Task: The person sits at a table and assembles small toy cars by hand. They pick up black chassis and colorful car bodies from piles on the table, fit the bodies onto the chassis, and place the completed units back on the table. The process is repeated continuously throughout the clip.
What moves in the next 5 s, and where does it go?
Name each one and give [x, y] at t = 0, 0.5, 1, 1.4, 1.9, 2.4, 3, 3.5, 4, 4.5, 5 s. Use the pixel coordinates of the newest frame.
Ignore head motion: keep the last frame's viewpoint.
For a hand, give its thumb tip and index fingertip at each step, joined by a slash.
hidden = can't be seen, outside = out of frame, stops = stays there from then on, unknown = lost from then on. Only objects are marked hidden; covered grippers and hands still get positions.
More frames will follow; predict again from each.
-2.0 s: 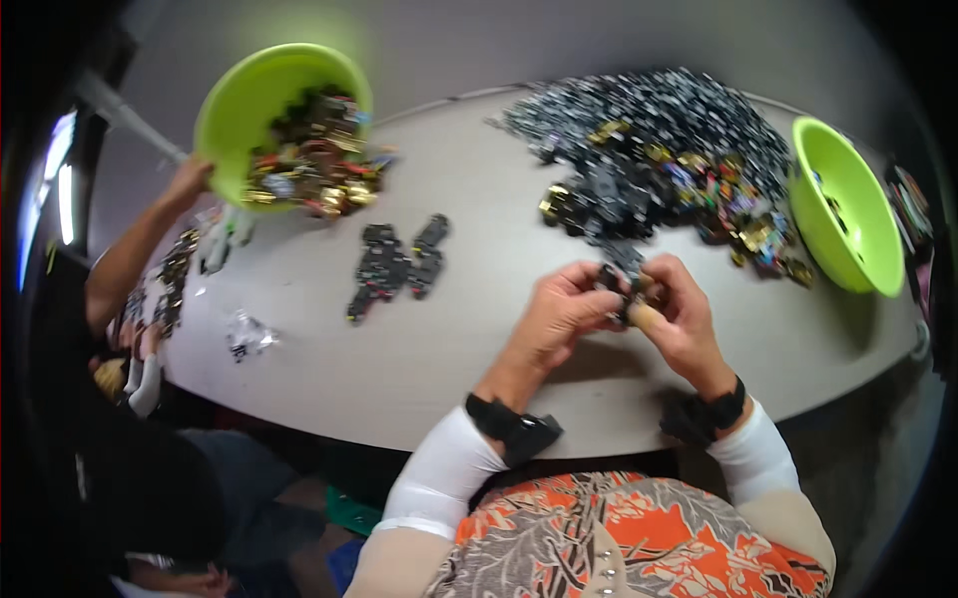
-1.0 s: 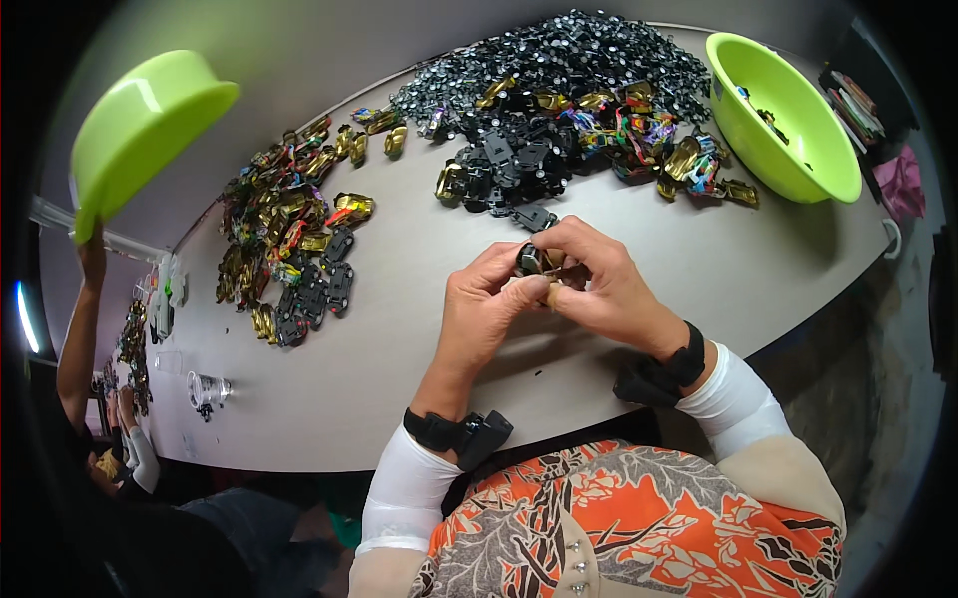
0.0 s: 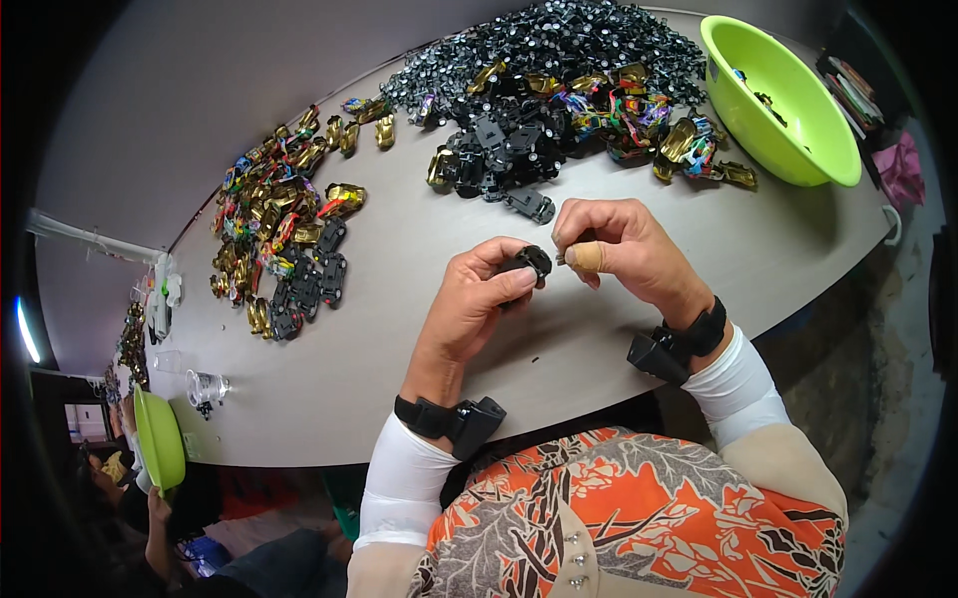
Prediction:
gold and black toy car: [525, 268] [531, 282] [522, 252] [512, 287] [517, 277] [523, 287] [303, 292] hidden hidden hidden hidden
bunch of assembled toy cars: [296, 293] [296, 293] [296, 293] [296, 293] [296, 293] [296, 293] [296, 293] [324, 292] [329, 350] [323, 479] hidden
left hand: [532, 272]/[538, 257] [546, 292]/[547, 283] [515, 254]/[517, 231] [523, 264]/[523, 244] [528, 273]/[530, 257] [539, 294]/[540, 283] [322, 291]/[304, 277] [358, 300]/[307, 272] [371, 352]/[326, 324] [356, 476]/[314, 466] [274, 301]/[273, 287]
right hand: [570, 257]/[563, 252] [559, 275]/[553, 271] [556, 257]/[546, 248] [563, 247]/[556, 239] [562, 260]/[555, 252] [547, 288]/[542, 280] [553, 259]/[541, 248] [559, 248]/[549, 238] [561, 246]/[554, 238] stops

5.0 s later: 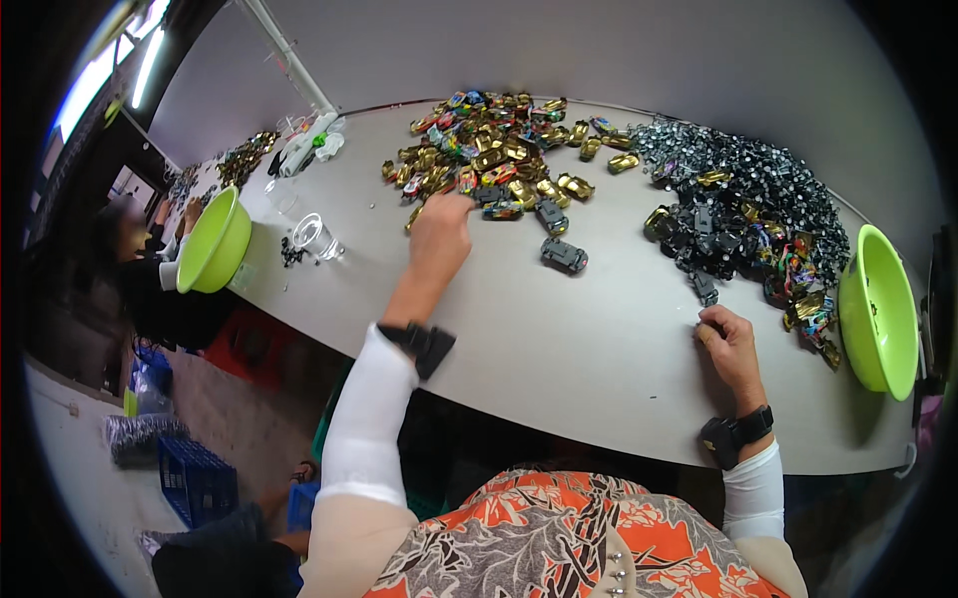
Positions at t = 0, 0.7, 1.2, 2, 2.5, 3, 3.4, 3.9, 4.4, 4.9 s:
pair of assembled toy cars: [558, 239] [580, 230] [427, 364] hidden hidden hidden hidden hidden hidden hidden
gold and green car body: [657, 223] [657, 223] [657, 223] [657, 223] [657, 223] [641, 245] [626, 265] [607, 259] [603, 251] [605, 289]
gold and blue car body: [501, 211] [519, 222] [522, 224] [522, 224] [539, 210] stops
black car chassis: [704, 286] [704, 286] [704, 286] [704, 286] [704, 286] [704, 286] [702, 294] [711, 311] [727, 316] [727, 316]
left hand: [460, 220]/[467, 209] [580, 253]/[575, 237] [437, 392]/[438, 374] [454, 241]/[422, 193] [526, 211]/[518, 180] [665, 250]/[670, 225] [639, 272]/[637, 244] [611, 262]/[595, 252] [612, 254]/[598, 232] [600, 275]/[605, 256]
right hand: [702, 329]/[700, 324] [698, 333]/[697, 324] [702, 331]/[702, 324] [705, 325]/[708, 323] [706, 329]/[712, 329] [712, 320]/[717, 318] [695, 310]/[703, 298] [707, 328]/[712, 307] [659, 315]/[671, 298] [674, 332]/[676, 309]

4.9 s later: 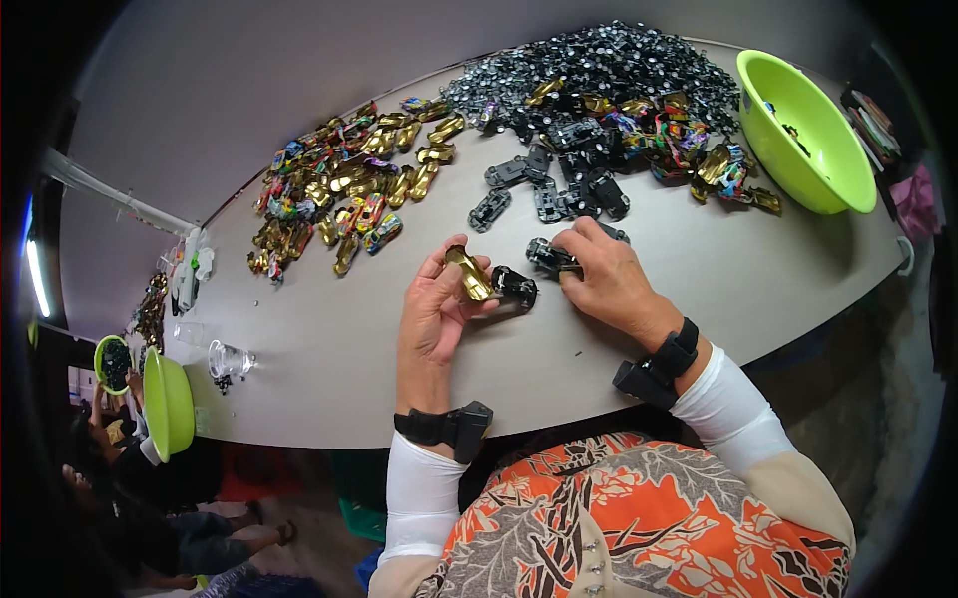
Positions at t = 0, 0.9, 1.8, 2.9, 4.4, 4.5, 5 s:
gold and green car body: [470, 275] [513, 272] [545, 285] [523, 271] [569, 251] [567, 252] [575, 250]
black car chassis: [513, 286] [559, 267] [577, 251] [544, 296] [527, 270] stops
black car chassis: [551, 257] hidden [487, 269] stops
left hand: [458, 264]/[460, 237] [501, 263]/[501, 234] [544, 279]/[543, 236] [544, 270]/[540, 252] [517, 267]/[526, 237] stops
right hand: [574, 272]/[563, 248] [586, 283]/[570, 253] [579, 261]/[579, 226] [558, 282]/[565, 260] [570, 276]/[571, 233] stops

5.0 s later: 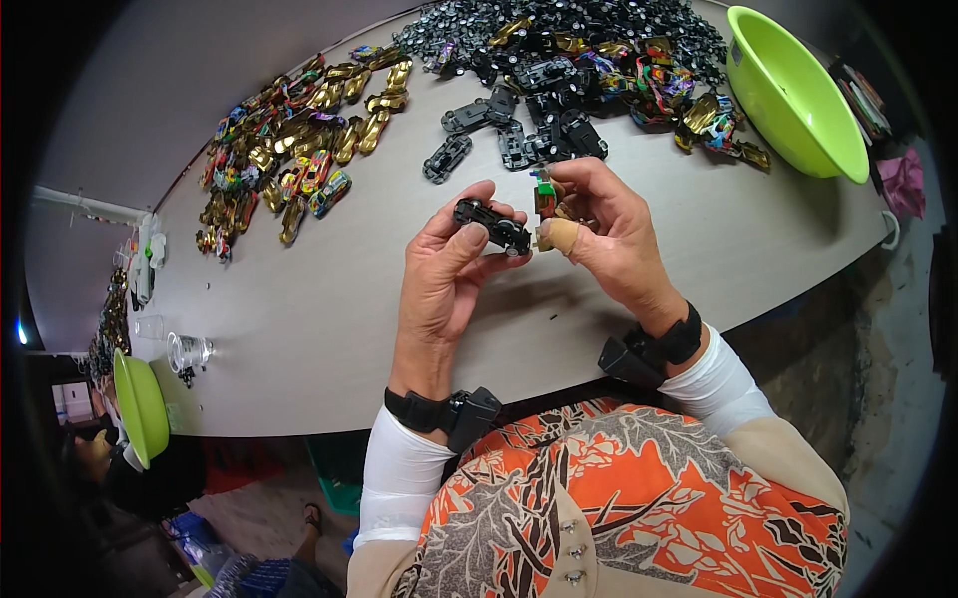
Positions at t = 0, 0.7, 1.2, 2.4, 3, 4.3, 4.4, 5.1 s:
gold and green car body: [546, 202] [510, 222] [514, 221] [525, 261] [516, 254] [368, 341] [357, 348] hidden
black car chassis: [493, 226] [500, 227] [512, 228] [525, 264] [515, 260] [370, 346] [359, 353] hidden
left hand: [483, 222]/[487, 187] [508, 240]/[502, 202] [516, 232]/[518, 195] [538, 276]/[538, 257] [521, 248]/[526, 229] [387, 346]/[389, 315] [367, 356]/[367, 321] [302, 357]/[296, 346]
right hand: [548, 227]/[546, 181] [530, 251]/[515, 211] [525, 240]/[519, 213] [550, 256]/[552, 246] [564, 235]/[558, 225] [547, 290]/[530, 279] [547, 288]/[529, 278] [486, 243]/[475, 221]

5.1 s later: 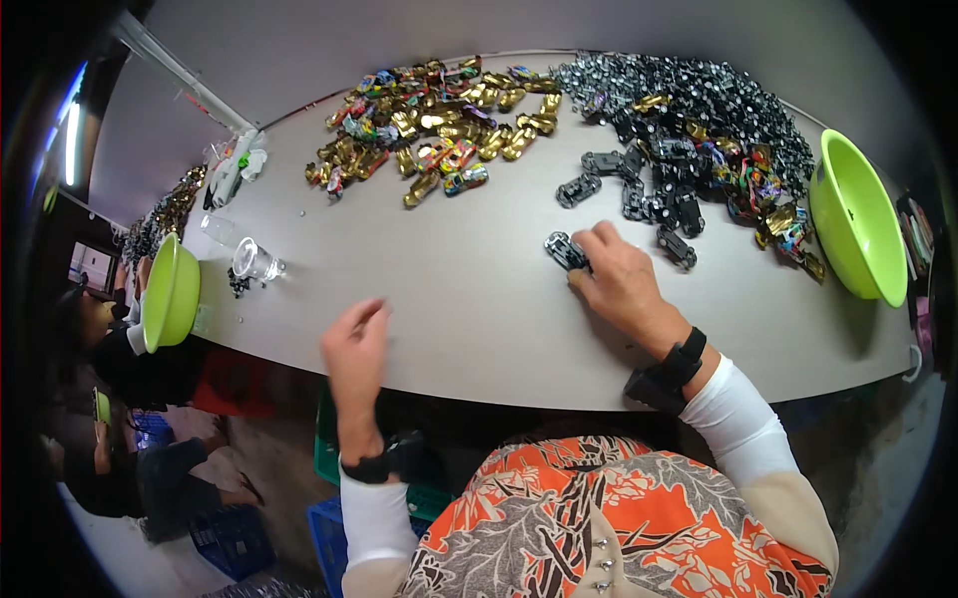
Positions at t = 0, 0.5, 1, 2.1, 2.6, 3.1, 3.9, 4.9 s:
black car chassis: [566, 253] [571, 264] [591, 234] [585, 217] [587, 227] [590, 228] [597, 238] [605, 245]
gold and blue car body: [465, 179] [484, 187] [567, 243] [589, 260] [616, 229] [620, 223] [600, 237] [609, 243]
left hand: [382, 311]/[378, 300] [474, 194]/[471, 182] [563, 225]/[571, 203] [585, 224]/[583, 203] [575, 215]/[584, 201] [581, 219]/[586, 199] [596, 243]/[600, 212] [598, 251]/[603, 215]
right hand: [586, 271]/[585, 249] [593, 280]/[591, 253] [605, 256]/[610, 225] [605, 243]/[600, 231] [625, 234]/[626, 210] [621, 239]/[636, 209] [613, 259]/[605, 222] [618, 252]/[629, 227]

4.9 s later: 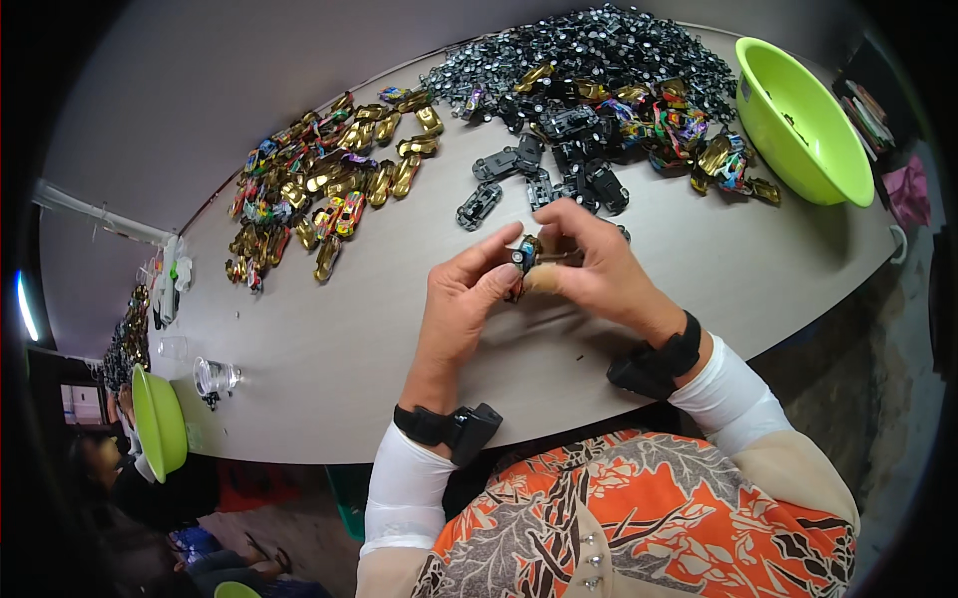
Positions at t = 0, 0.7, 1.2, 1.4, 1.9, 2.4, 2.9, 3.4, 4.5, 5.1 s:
black car chassis: [519, 265] [523, 288] [505, 267] [496, 268] [523, 286] [522, 292] [515, 290] [473, 341] hidden hidden
gold and blue car body: [525, 259] [524, 283] [506, 262] [497, 265] [525, 283] [522, 289] [516, 287] [473, 337] hidden hidden
black car chassis: [479, 205] [479, 205] [479, 205] [479, 205] [479, 205] [479, 205] [479, 205] [479, 205] [479, 205] [531, 243]
gold and purple car body: [326, 259] [326, 259] [326, 259] [326, 259] [326, 259] [326, 259] [326, 259] [326, 259] [404, 239] [509, 258]
left hand: [515, 272]/[511, 228] [542, 300]/[539, 280] [509, 270]/[505, 247] [493, 258]/[489, 242] [536, 298]/[537, 276] [539, 307]/[542, 293] [528, 303]/[527, 287] [484, 360]/[484, 336] [411, 253]/[405, 227] [526, 270]/[524, 249]
right hand: [536, 267]/[540, 236] [552, 284]/[547, 281] [548, 276]/[540, 268] [557, 261]/[552, 254] [559, 282]/[552, 277] [542, 294]/[542, 290] [549, 287]/[538, 283] [536, 317]/[521, 310] [541, 277]/[532, 268] [542, 241]/[549, 230]

